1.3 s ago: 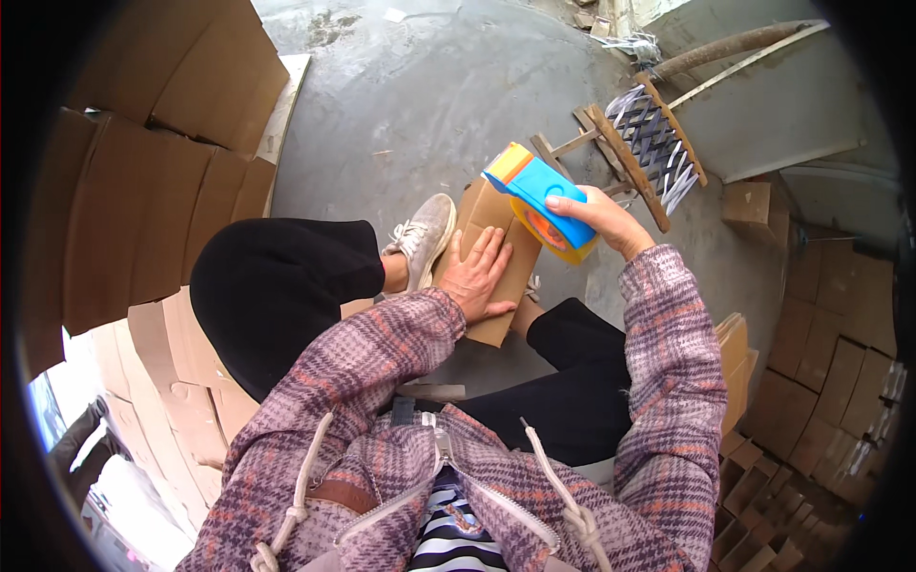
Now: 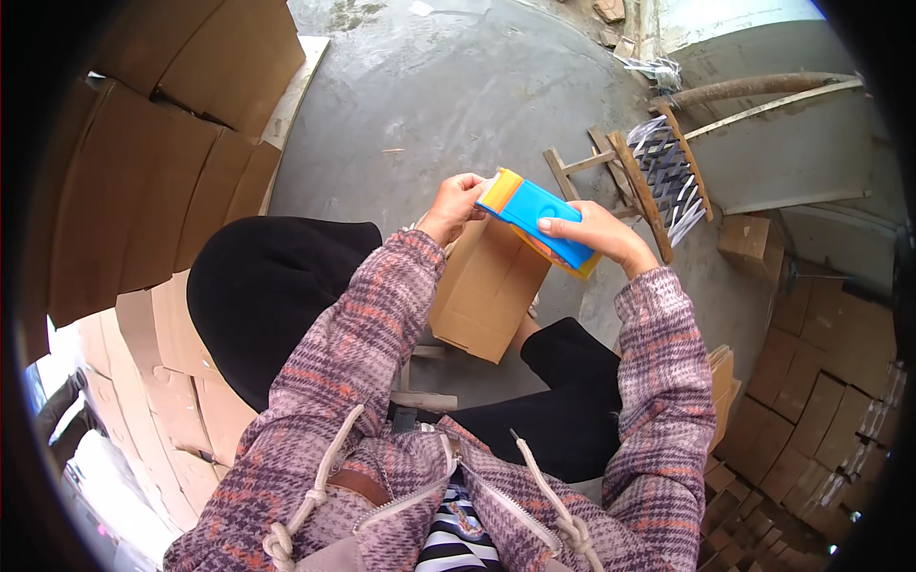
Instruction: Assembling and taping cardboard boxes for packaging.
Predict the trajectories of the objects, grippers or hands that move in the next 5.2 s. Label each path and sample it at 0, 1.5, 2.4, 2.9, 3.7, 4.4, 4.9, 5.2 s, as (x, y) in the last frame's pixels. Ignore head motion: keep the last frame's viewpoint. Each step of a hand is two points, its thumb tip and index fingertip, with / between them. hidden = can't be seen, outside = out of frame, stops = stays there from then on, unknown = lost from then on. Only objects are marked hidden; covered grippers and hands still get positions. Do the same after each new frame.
blue and orange tape dispenser: (538, 222) (551, 240) (546, 237) (547, 242) (587, 268) (588, 290) (568, 264) (562, 257)
left hand: (492, 181)/(493, 188) (474, 216)/(458, 205) (510, 321)/(528, 304) (503, 325)/(528, 309) (501, 315)/(517, 306) (493, 321)/(508, 310) (496, 318)/(513, 307) (500, 316)/(517, 304)
right hand: (542, 229)/(548, 231) (554, 244)/(564, 250) (545, 235)/(558, 241) (543, 242)/(558, 250) (585, 265)/(592, 270) (594, 293)/(593, 294) (557, 257)/(568, 254) (554, 248)/(570, 250)

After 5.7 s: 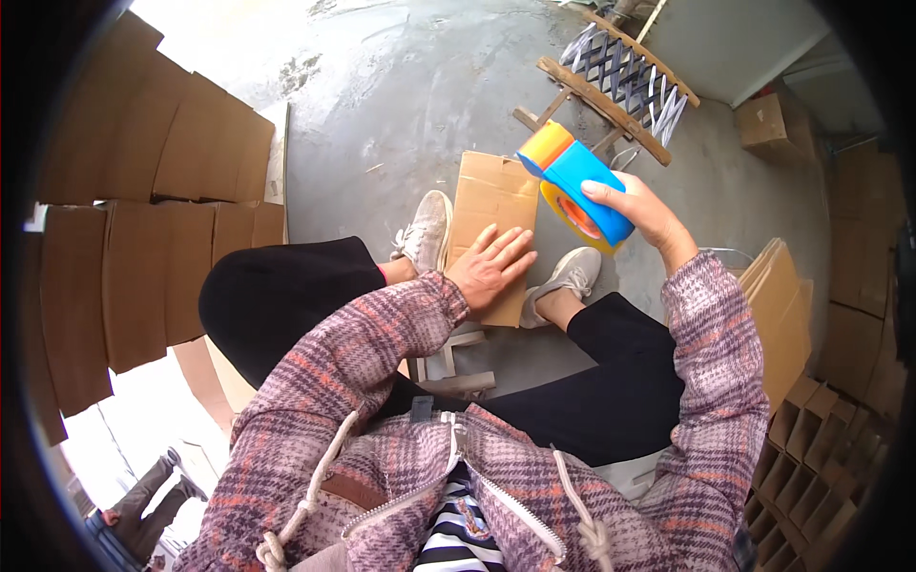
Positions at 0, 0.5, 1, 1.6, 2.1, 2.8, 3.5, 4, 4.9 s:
blue and orange tape dispenser: (578, 187) (528, 273) (532, 278) (534, 279) (533, 276) (531, 281) (534, 283) (574, 280) (569, 274)
left hand: (509, 275)/(532, 253) (469, 243)/(477, 254) (418, 242)/(419, 249) (458, 256)/(461, 261) (450, 261)/(436, 247) (517, 344)/(540, 334) (517, 339)/(546, 328) (517, 345)/(546, 333) (488, 337)/(500, 288)
right hand: (586, 187)/(581, 192) (540, 295)/(549, 273) (535, 292)/(554, 273) (535, 287)/(549, 265) (533, 286)/(561, 274) (518, 284)/(552, 274) (522, 290)/(558, 272) (571, 284)/(586, 269) (568, 278)/(583, 261)

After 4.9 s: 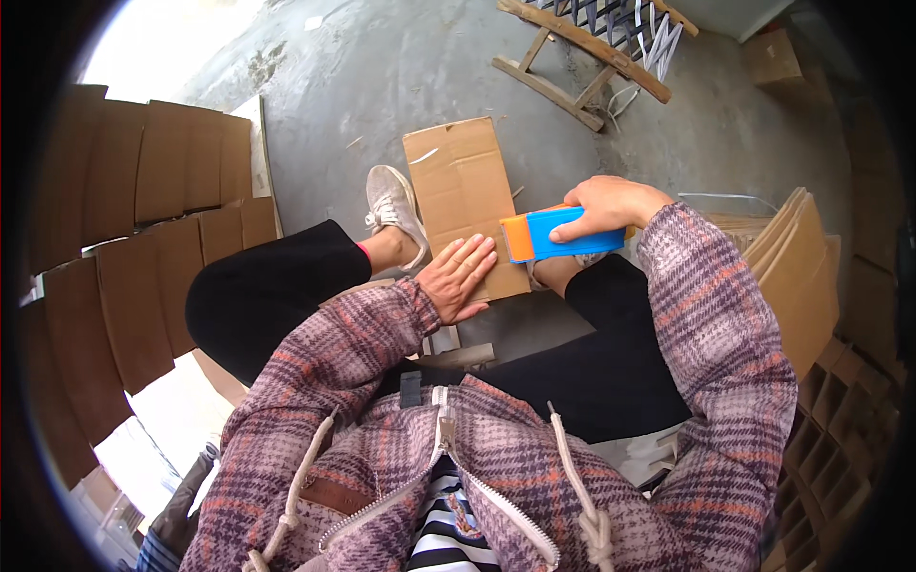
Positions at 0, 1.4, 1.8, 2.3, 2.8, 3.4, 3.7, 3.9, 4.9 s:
blue and orange tape dispenser: (564, 233) (546, 223) (543, 227) (571, 160) (615, 189) (554, 249) (575, 138) (576, 143) (486, 148)
small brown cardboard box: (464, 210) (462, 209) (476, 210) (466, 204) (463, 213) (462, 204) (460, 176) (463, 163) (441, 175)
left hand: (482, 307)/(490, 254) (478, 305)/(487, 253) (490, 300)/(501, 250) (519, 277)/(524, 240) (527, 211)/(524, 163) (413, 135)/(384, 149) (408, 173)/(383, 186) (411, 161)/(386, 171) (300, 177)/(312, 184)
right hand: (560, 239)/(581, 216) (536, 219)/(548, 208) (530, 229)/(546, 215) (565, 152)/(577, 172) (615, 180)/(607, 191) (557, 237)/(556, 232) (568, 143)/(574, 145) (571, 156)/(585, 146) (485, 152)/(509, 138)

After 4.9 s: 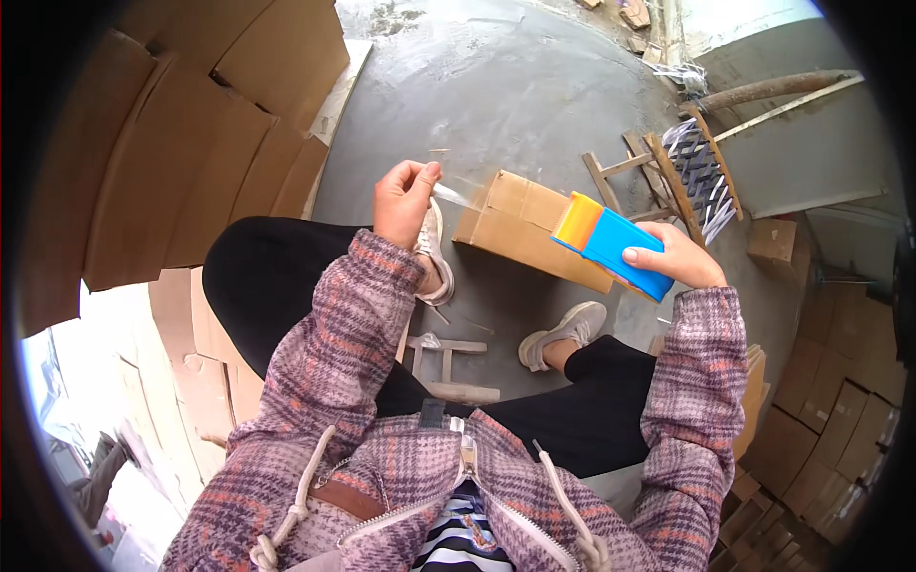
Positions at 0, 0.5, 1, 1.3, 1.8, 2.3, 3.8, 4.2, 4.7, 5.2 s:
blue and orange tape dispenser: (613, 247) (594, 243) (589, 248) (587, 247) (584, 245) (579, 239) (639, 279) (637, 283) (655, 298) (646, 297)
small brown cardboard box: (532, 230) (532, 230) (532, 230) (532, 230) (530, 231) (539, 230) (566, 239) (563, 242) (580, 241) (594, 244)
left hand: (436, 164)/(439, 177) (443, 179)/(441, 190) (446, 186)/(443, 196) (445, 187)/(444, 198) (476, 205)/(476, 213) (506, 202)/(486, 200) (542, 229)/(524, 170) (594, 257)/(604, 221) stops
right hand: (625, 256)/(621, 245) (598, 244)/(606, 236) (589, 247)/(602, 239) (584, 247)/(605, 239) (579, 243)/(604, 237) (571, 236)/(599, 233) (639, 279)/(650, 276) (636, 283)/(647, 278) (660, 300)/(660, 302) (648, 298)/(649, 296)

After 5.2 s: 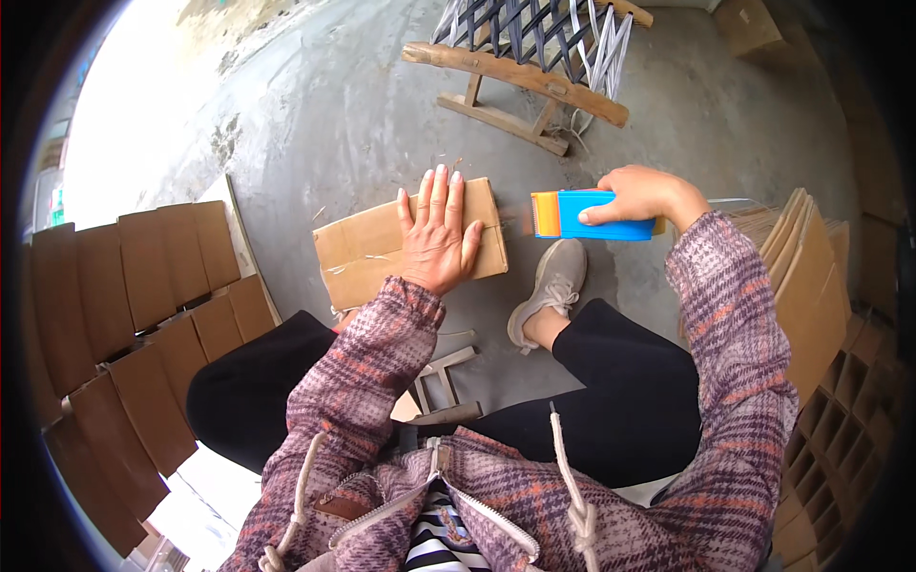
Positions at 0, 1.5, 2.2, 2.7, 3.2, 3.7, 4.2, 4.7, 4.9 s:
blue and orange tape dispenser: (595, 214) (554, 31) stops
small brown cardboard box: (411, 245) (399, 257) (408, 250) (438, 231) (400, 243) (334, 279) (411, 242) (436, 197) (444, 188)
left hand: (477, 224)/(455, 176) (377, 232)/(346, 204) (326, 231)/(350, 218) (323, 235)/(332, 236) (371, 248)/(350, 223) (313, 278)/(289, 255) (384, 257)/(354, 232) (198, 448)/(180, 441) (245, 392)/(247, 381)
right hand: (586, 222)/(607, 206) (404, 211)/(404, 169) (514, 158)/(497, 151) (540, 155)/(530, 162) (531, 155)/(512, 159) (454, 149)/(444, 150) (509, 167)/(506, 170) (510, 150)/(518, 147) (517, 144)/(539, 136)

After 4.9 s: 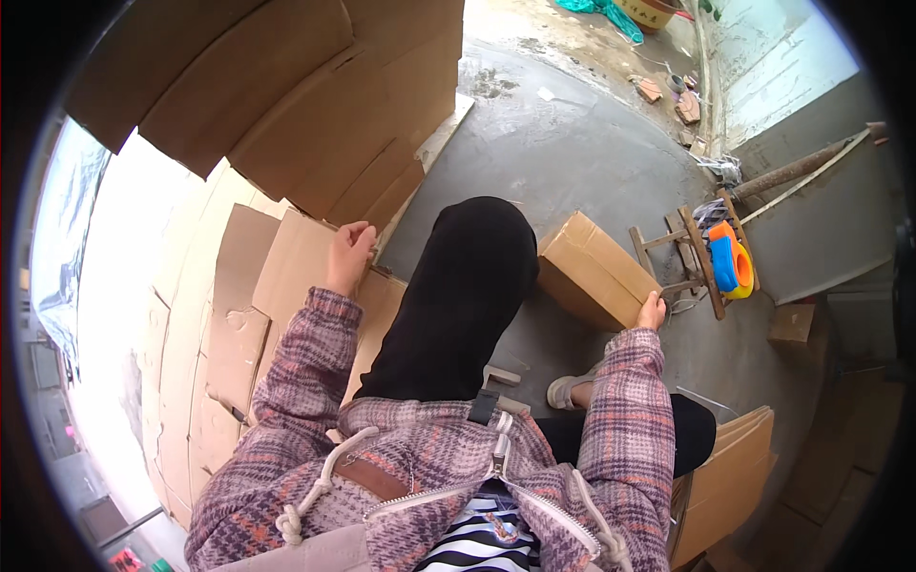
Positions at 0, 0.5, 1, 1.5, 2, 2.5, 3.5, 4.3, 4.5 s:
small brown cardboard box: (597, 273) (602, 284) (597, 288) (594, 292) (596, 296) (593, 301) stops
stack of cardboard boxes: (265, 93) (263, 122) (278, 137) (252, 131) (261, 129) stops
stack of cardboard boxes: (408, 57) (408, 57) (408, 57) (408, 57) (386, 59) (377, 53) (365, 56) stops
left hand: (373, 230)/(368, 224) (385, 185)/(392, 205) (375, 190)/(381, 196) (341, 178)/(351, 191) (411, 130)/(412, 154) (413, 84)/(414, 113) (386, 102)/(380, 118) (379, 115)/(368, 110) (380, 114)/(367, 109)
right hand: (653, 290)/(657, 296) (654, 301)/(654, 305) (655, 306)/(655, 310) (659, 307)/(656, 311) (658, 314)/(660, 317) (657, 320)/(657, 322) (662, 318)/(661, 321) stops

